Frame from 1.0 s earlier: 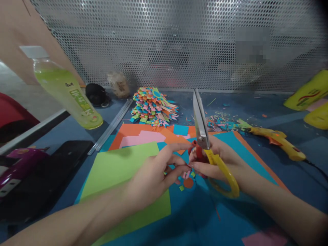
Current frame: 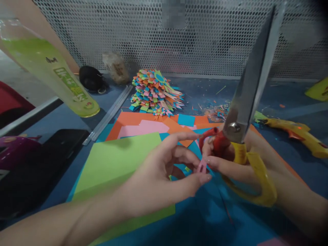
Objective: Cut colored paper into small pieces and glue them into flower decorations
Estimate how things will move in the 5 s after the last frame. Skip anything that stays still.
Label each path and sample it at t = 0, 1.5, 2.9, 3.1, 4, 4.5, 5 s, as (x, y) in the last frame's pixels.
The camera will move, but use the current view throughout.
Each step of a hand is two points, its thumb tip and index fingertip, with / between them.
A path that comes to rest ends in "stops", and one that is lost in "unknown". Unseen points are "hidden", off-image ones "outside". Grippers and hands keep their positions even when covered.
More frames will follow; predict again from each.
large scissors with yellow and red handles: (236, 131) (240, 126) (236, 127) (238, 127) (231, 131) (223, 142) (224, 136)
small slitted pink paper strip: (202, 166) (195, 158) (193, 162) (194, 161) (195, 160) (198, 165) (197, 167)
left hand: (210, 177)/(201, 140) (196, 154)/(188, 137) (197, 166)/(191, 140) (197, 166)/(190, 141) (195, 164)/(196, 152) stops
right hand: (202, 161)/(214, 146) (201, 157)/(210, 137) (202, 158)/(210, 143) (203, 158)/(211, 139) (198, 161)/(207, 146) (201, 169)/(210, 151) (198, 163)/(212, 146)

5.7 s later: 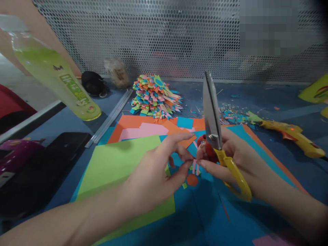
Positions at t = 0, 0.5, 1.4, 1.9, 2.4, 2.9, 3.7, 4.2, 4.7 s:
large scissors with yellow and red handles: (215, 140) (211, 145) (209, 149) (217, 139) (218, 144) (213, 143) (213, 146) (212, 148) (212, 150)
small slitted pink paper strip: (195, 166) (195, 166) (195, 167) (194, 161) (167, 115) (160, 112) (162, 116) (169, 126) (172, 128)
left hand: (185, 164)/(193, 139) (186, 167)/(193, 139) (186, 167)/(194, 139) (190, 156)/(181, 136) (159, 114)/(142, 104) (155, 111)/(134, 103) (159, 116)/(137, 106) (169, 127)/(154, 116) (172, 128)/(159, 117)
right hand: (199, 165)/(206, 150) (199, 166)/(206, 149) (197, 166)/(205, 153) (197, 163)/(206, 148) (204, 165)/(213, 154) stops

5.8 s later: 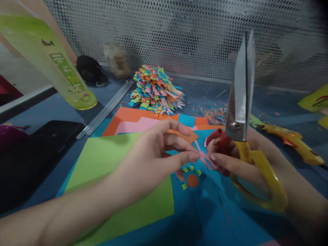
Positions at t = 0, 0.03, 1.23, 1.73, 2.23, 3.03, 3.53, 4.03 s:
large scissors with yellow and red handles: (237, 129) (237, 130) (232, 136) (233, 139) (233, 139) (229, 142) (227, 146) (225, 147)
small slitted pink paper strip: (206, 159) (205, 160) (205, 161) (204, 163) (204, 160) (187, 127) (167, 102) (168, 105)
left hand: (200, 154)/(191, 137) (200, 155)/(192, 137) (205, 162)/(193, 140) (199, 165)/(194, 140) (200, 164)/(194, 140) (187, 129)/(169, 114) (162, 104)/(137, 94) (169, 109)/(146, 95)
right hand: (206, 157)/(217, 148) (206, 158)/(217, 148) (204, 166)/(215, 152) (203, 164)/(213, 145) (202, 163)/(213, 144) (217, 169)/(226, 157) (216, 165)/(228, 156) (216, 165)/(227, 155)

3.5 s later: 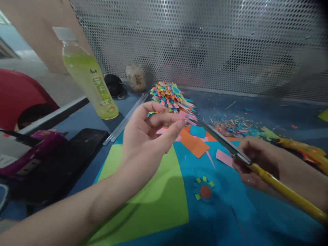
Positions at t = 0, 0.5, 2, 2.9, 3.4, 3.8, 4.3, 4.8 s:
large scissors with yellow and red handles: (242, 158) (239, 159) (245, 168) (245, 168) (246, 169) (246, 169) (247, 166) (246, 165)
small slitted pink paper strip: (189, 119) (190, 121) (203, 139) (201, 142) (200, 142) (200, 141) (204, 137) (196, 134)
left hand: (185, 120)/(166, 112) (190, 124)/(173, 114) (203, 144)/(190, 122) (199, 143)/(191, 123) (199, 144)/(190, 122) (198, 142)/(189, 120) (202, 143)/(191, 121) (195, 136)/(187, 118)
right hand: (231, 175)/(243, 168) (231, 175)/(242, 167) (238, 193)/(237, 175) (240, 192)/(241, 176) (239, 189)/(244, 177) (241, 191)/(246, 178) (238, 187)/(245, 176) (237, 185)/(244, 174)

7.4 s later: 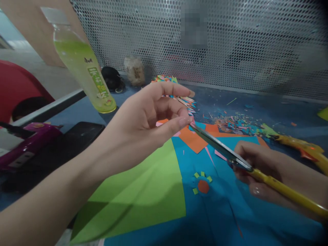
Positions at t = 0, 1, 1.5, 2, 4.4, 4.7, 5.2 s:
large scissors with yellow and red handles: (242, 165) (250, 169) (254, 171) (251, 141) hidden (253, 137) (247, 141)
small slitted pink paper strip: (192, 122) (191, 124) (197, 129) (213, 157) (217, 170) stops
left hand: (194, 119)/(193, 97) (193, 119)/(199, 99) (193, 120)/(195, 100) (211, 146)/(207, 132) (219, 177)/(216, 167) (221, 166)/(220, 163) (219, 171)/(217, 168)

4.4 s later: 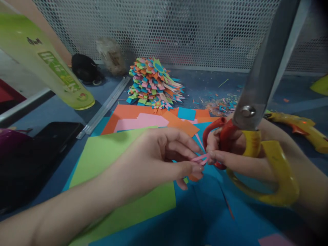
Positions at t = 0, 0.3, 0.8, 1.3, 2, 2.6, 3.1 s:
large scissors with yellow and red handles: hidden (241, 117) (234, 123) (238, 117) (233, 126) (221, 134) (228, 129)
small slitted pink paper strip: (202, 160) (201, 158) (203, 159) (202, 150) (202, 160) (200, 156) (203, 154)
left hand: (204, 167)/(200, 157) (206, 156)/(205, 152) (205, 160)/(203, 157) (202, 156)/(198, 144) (205, 155)/(196, 130) (194, 155)/(201, 129) (200, 149)/(187, 122)

